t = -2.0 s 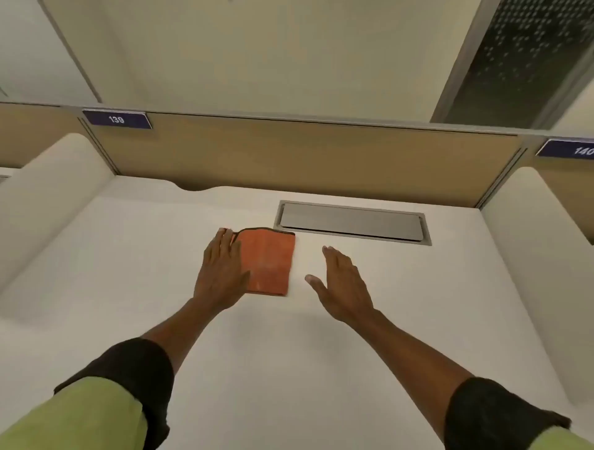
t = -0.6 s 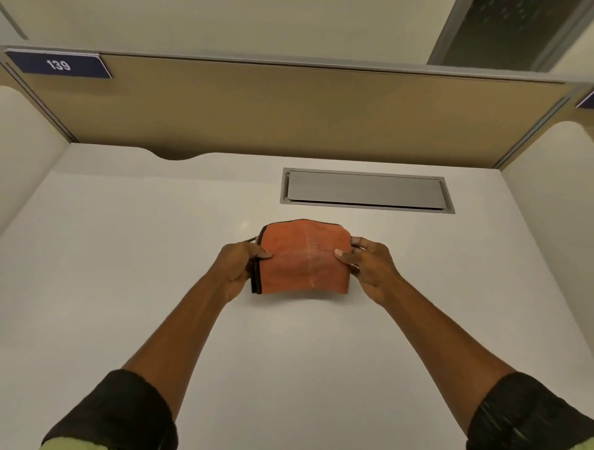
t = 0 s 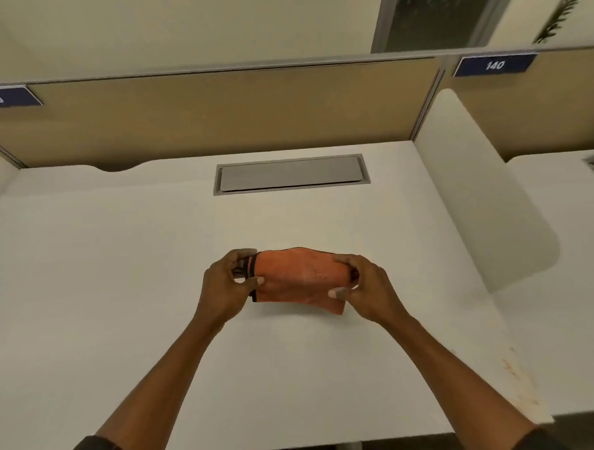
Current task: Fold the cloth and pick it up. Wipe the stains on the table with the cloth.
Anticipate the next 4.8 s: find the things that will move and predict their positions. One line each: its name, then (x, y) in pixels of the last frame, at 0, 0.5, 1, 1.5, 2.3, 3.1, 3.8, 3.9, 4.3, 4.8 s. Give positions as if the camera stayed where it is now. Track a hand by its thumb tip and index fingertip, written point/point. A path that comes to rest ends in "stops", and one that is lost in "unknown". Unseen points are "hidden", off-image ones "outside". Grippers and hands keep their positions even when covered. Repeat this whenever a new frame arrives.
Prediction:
orange cloth with black trim: (299, 277) (368, 343) (408, 378) (410, 373) (421, 344) (434, 378) (456, 348) (437, 353) (470, 347) (484, 347)
left hand: (262, 282)/(259, 255) (334, 304)/(326, 299) (405, 324)/(399, 303) (357, 347)/(345, 316) stops
right hand: (330, 295)/(333, 259) (396, 368)/(398, 358) (421, 412)/(438, 400) (371, 390)/(392, 346) (401, 350)/(416, 315) (427, 386)/(429, 345) (440, 342)/(456, 317) (422, 347)/(440, 322) (455, 338)/(476, 317) (469, 336)/(498, 322)

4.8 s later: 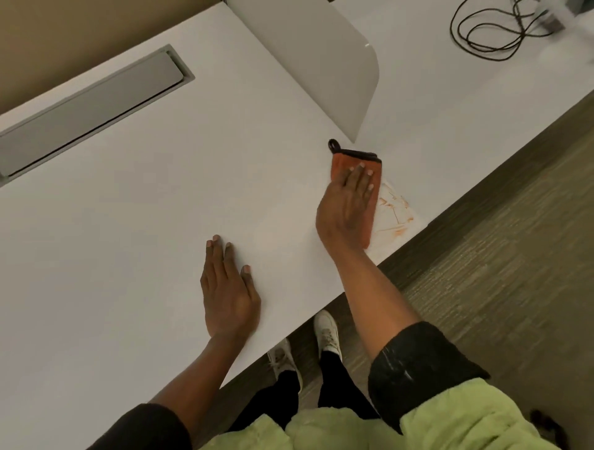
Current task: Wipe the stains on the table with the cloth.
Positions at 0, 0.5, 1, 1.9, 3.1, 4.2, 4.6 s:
orange cloth with black trim: (355, 197) (324, 223) (336, 263) (359, 236) (329, 217) (347, 242) (349, 212)
left hand: (242, 266)/(225, 243) (241, 268)/(222, 244) (240, 267)/(222, 245) (241, 268)/(222, 245) (242, 267)/(222, 244) (281, 272)/(257, 272) (290, 271)/(259, 272)
right hand: (339, 194)/(358, 167) (313, 224)/(326, 190) (326, 282)/(323, 240) (358, 253)/(353, 216) (323, 236)/(313, 198) (338, 261)/(323, 228) (335, 223)/(333, 190)

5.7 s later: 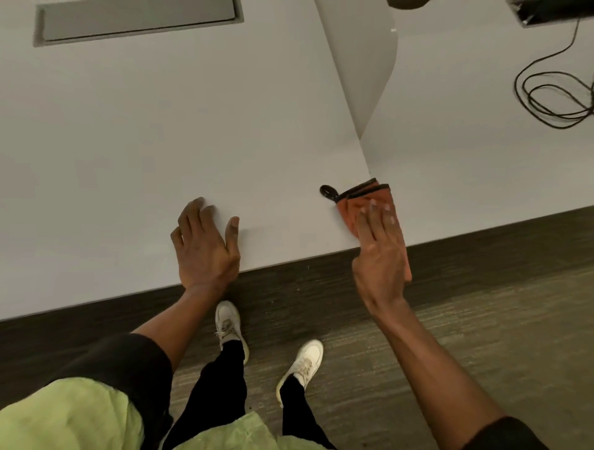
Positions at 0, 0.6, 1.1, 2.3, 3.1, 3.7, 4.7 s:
orange cloth with black trim: (376, 227) (362, 204) (357, 184) (367, 191) (371, 231) (339, 171) (352, 209)
left hand: (233, 220)/(212, 212) (229, 220)/(212, 213) (226, 222)/(212, 214) (225, 226)/(211, 213) stops
right hand: (376, 253)/(368, 212) (350, 216)/(345, 180) (349, 191)/(345, 155) (364, 210)/(348, 175) (372, 256)/(360, 215) (334, 184)/(316, 150) (344, 226)/(335, 183)

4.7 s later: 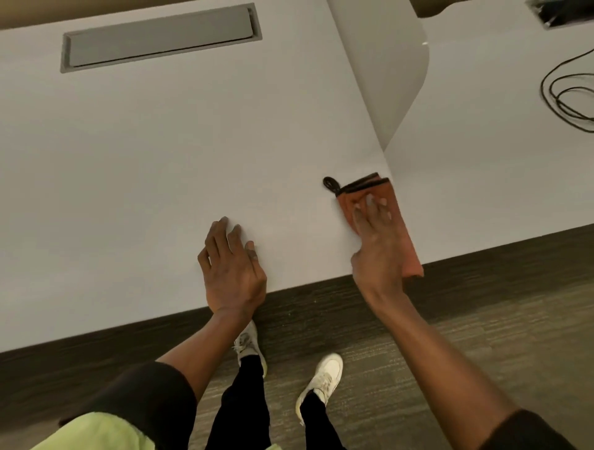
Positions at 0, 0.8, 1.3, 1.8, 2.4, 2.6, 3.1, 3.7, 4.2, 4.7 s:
orange cloth with black trim: (381, 226) (341, 235) (362, 233) (391, 222) (333, 272) (338, 279) (349, 283) (386, 272) (395, 270) (389, 268)
left hand: (246, 247)/(236, 233) (249, 246)/(236, 232) (248, 247)/(237, 233) (249, 246)/(236, 233) (252, 239)/(233, 231) (252, 238)/(231, 231) (252, 240)/(236, 234) (261, 240)/(237, 230) stops
right hand: (372, 244)/(362, 199) (334, 258)/(316, 218) (351, 252)/(349, 205) (380, 234)/(385, 195) (301, 297)/(331, 274) (301, 294)/(339, 286) (325, 297)/(353, 286) (359, 293)/(391, 277) (368, 289)/(402, 278) (363, 286)/(391, 272)

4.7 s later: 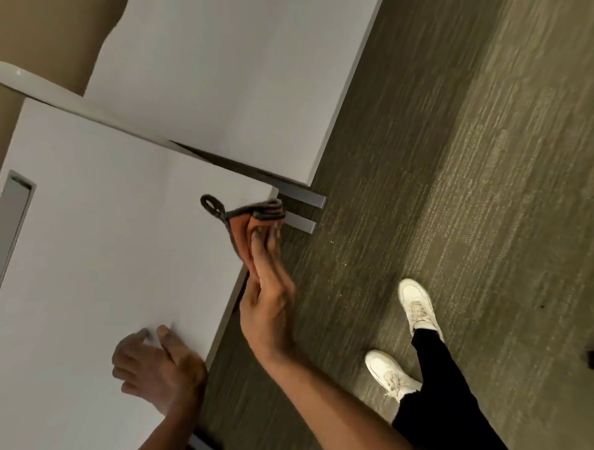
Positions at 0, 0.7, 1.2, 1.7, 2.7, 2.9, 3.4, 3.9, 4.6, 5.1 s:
orange cloth with black trim: (251, 231) (263, 202) (246, 252) (268, 241) (240, 169) (199, 153) (253, 178) (214, 158) (193, 154) (231, 176)
left hand: (165, 331)/(149, 338) (162, 333)/(151, 337) (165, 330)/(152, 337) (159, 326)/(149, 336) (184, 214)/(176, 231) (183, 216)/(174, 231) (195, 224)/(179, 231) stops
right hand: (251, 270)/(257, 232) (262, 244)/(265, 200) (251, 281)/(251, 235) (291, 268)/(276, 227) (270, 179)/(240, 152) (230, 156)/(197, 144) (280, 186)/(245, 160) (244, 166)/(210, 146) (221, 158)/(187, 143) (258, 178)/(219, 163)

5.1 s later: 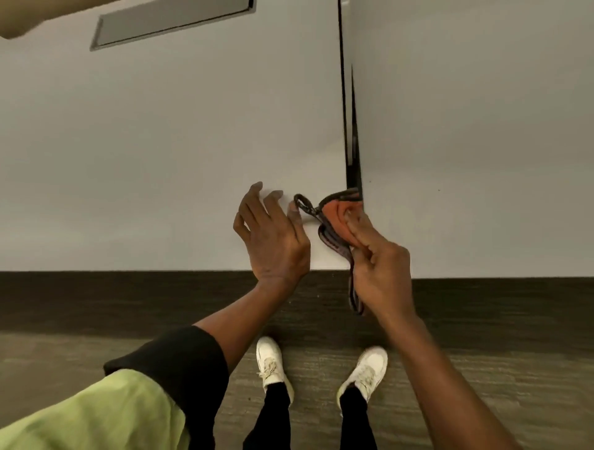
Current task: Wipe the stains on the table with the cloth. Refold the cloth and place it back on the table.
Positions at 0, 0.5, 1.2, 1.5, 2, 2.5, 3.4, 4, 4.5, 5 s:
orange cloth with black trim: (343, 225) (336, 206) (164, 260) (184, 264) (282, 272) (199, 268) (109, 281) (135, 219) (137, 219) (21, 180)
left hand: (288, 208)/(276, 197) (241, 219)/(235, 213) (114, 240)/(117, 225) (116, 242)/(115, 224) (116, 242)/(116, 225) (117, 243)/(116, 225) (92, 280)/(111, 295) (130, 257)/(129, 242) (72, 202)/(68, 191) outside
right hand: (353, 250)/(350, 209) (348, 242)/(331, 195) (151, 281)/(143, 248) (180, 285)/(159, 254) (269, 299)/(286, 252) (174, 284)/(214, 262) (119, 295)/(121, 248) (124, 221)/(135, 195) (173, 228)/(196, 175) (88, 152)/(78, 133)

